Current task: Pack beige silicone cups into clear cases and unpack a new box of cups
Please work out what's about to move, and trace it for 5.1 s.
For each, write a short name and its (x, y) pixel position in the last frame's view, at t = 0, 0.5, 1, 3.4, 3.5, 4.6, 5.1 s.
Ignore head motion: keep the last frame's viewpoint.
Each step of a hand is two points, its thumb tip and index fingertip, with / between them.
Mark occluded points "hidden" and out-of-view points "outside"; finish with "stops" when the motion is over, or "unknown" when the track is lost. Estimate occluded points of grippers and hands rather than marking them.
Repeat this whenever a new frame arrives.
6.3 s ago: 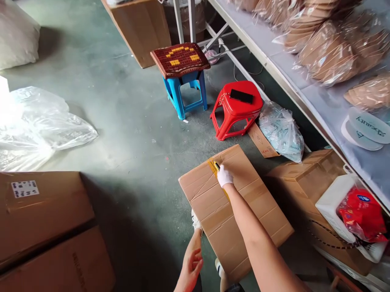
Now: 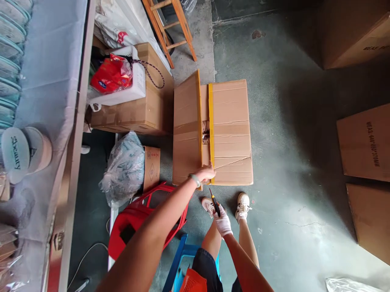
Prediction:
cardboard box with yellow tape: hidden hidden (210, 132) (199, 138) (201, 136) (199, 132) (197, 131)
black and yellow utility knife: (216, 205) (213, 202) (219, 194) (44, 51) (44, 51) hidden hidden
right hand: (214, 209)/(213, 203) (215, 210)/(217, 199) (222, 202)/(224, 192) (201, 166)/(201, 162) (202, 166)/(204, 163) (249, 152)/(258, 152) (253, 151)/(259, 153)

